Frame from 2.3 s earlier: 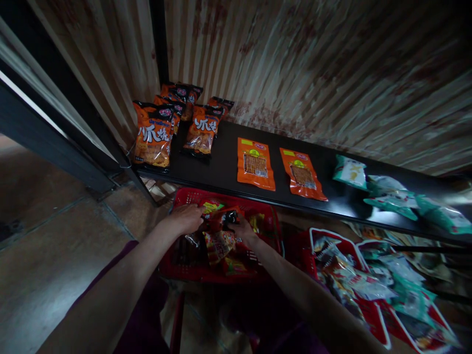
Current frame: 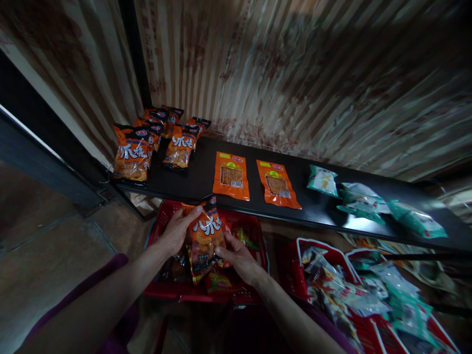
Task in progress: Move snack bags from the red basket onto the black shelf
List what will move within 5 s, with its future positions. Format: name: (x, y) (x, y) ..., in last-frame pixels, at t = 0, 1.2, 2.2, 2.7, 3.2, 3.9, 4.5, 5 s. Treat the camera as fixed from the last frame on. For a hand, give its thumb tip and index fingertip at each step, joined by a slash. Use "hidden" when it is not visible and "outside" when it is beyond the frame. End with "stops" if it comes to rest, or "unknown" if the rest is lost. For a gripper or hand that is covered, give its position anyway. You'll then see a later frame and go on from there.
orange and black snack bag: (206, 232) (206, 251) (210, 262) (199, 240) (200, 238) (199, 232) (203, 234) (205, 239)
left hand: (203, 208)/(204, 209) (209, 218)/(209, 222) (209, 219)/(207, 223) (192, 202)/(189, 206) (189, 200)/(186, 204) (179, 197)/(176, 202) (178, 201)/(177, 205) unknown
right hand: (217, 249)/(212, 237) (227, 225)/(221, 224) (226, 224)/(225, 235) (215, 254)/(207, 245) (211, 264)/(206, 242) (216, 247)/(214, 243) (208, 265)/(205, 249) (209, 274)/(206, 268)

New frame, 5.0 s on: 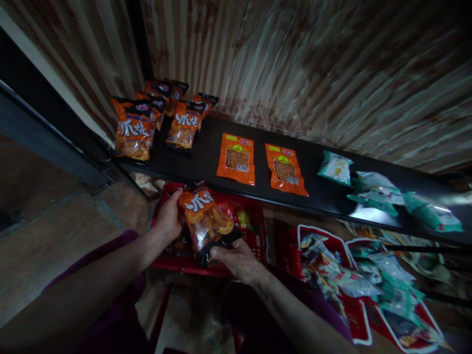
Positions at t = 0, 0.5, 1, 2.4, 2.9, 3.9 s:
orange and black snack bag: (207, 220) (200, 222) (190, 222) (186, 219) (185, 223) (186, 224)
right hand: (210, 252)/(207, 246) (206, 254)/(202, 240) (208, 240)/(208, 236) (209, 242)/(198, 230) (208, 251)/(192, 236) (201, 256)/(188, 254)

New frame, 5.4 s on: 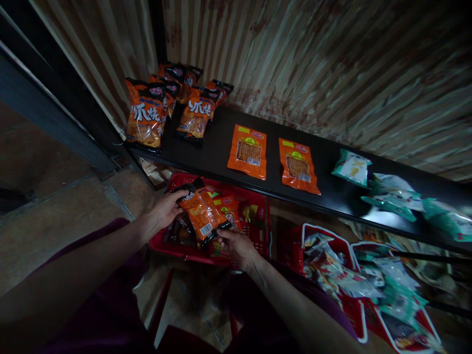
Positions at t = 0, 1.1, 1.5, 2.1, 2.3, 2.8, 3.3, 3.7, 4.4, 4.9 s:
orange and black snack bag: (202, 211) (203, 214) (202, 215) (201, 214) (199, 214) (196, 216) (199, 219) (200, 220) (199, 226) (199, 227)
left hand: (188, 193)/(188, 191) (185, 188)/(184, 191) (191, 186)/(189, 187) (187, 185)/(182, 187) (187, 184)/(181, 187) (189, 184)/(186, 184) (197, 189)/(195, 186) (199, 188)/(197, 187) (192, 194)/(193, 196) (196, 200)/(195, 200)
right hand: (216, 231)/(222, 233) (222, 224)/(224, 225) (224, 223)/(226, 221) (222, 225)/(223, 219) (222, 231)/(219, 221) (216, 242)/(210, 233) (210, 255)/(203, 244) (212, 253)/(203, 243) (220, 240)/(208, 219) (204, 252)/(209, 216)

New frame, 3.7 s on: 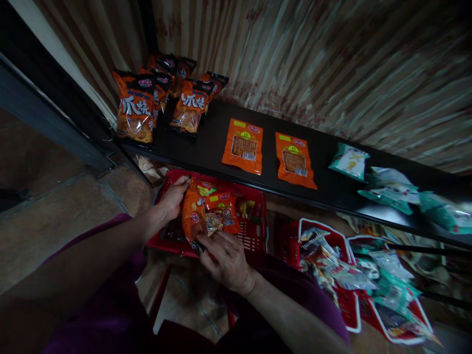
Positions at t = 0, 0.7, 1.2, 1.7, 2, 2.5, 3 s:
orange and black snack bag: (193, 215) (194, 222) (193, 223) (197, 226) (200, 225) stops
left hand: (193, 183)/(191, 182) (187, 190)/(188, 192) (191, 196)/(189, 196) (189, 198)/(188, 193) (191, 199)/(188, 192) (194, 197)/(193, 191) (195, 197)/(191, 199)
right hand: (204, 248)/(194, 238) (215, 235)/(201, 214) (198, 247)/(203, 211) (196, 250)/(208, 211) (198, 240)/(210, 208) (207, 235)/(206, 216) (210, 234)/(205, 219)

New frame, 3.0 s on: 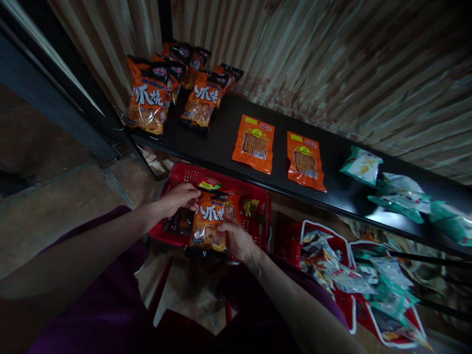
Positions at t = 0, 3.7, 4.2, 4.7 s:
orange and black snack bag: (209, 222) (199, 109) stops
left hand: (204, 193)/(199, 195) (199, 123)/(185, 101) (195, 120)/(182, 100) (194, 121)/(181, 101)

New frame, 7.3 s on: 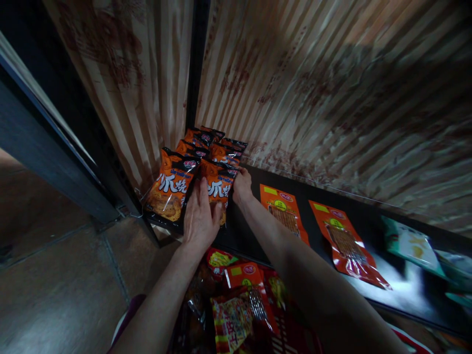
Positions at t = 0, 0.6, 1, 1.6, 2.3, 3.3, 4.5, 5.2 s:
orange and black snack bag: (218, 192) (218, 190) (220, 192) (219, 193) (217, 193) (219, 198) (216, 194) (209, 205)
left hand: (219, 203)/(205, 178) (224, 207)/(208, 180) (223, 214)/(209, 183) (227, 216)/(209, 183) (226, 220)/(209, 187) (213, 215)/(205, 190) (214, 230)/(210, 200) (179, 210)/(162, 185)
right hand: (231, 165)/(232, 168) (235, 168)/(234, 172) (238, 171)/(234, 174) (243, 177)/(238, 174) (241, 176)/(241, 175) (244, 189)/(245, 182) (229, 178)/(237, 173) (186, 166)/(194, 151)

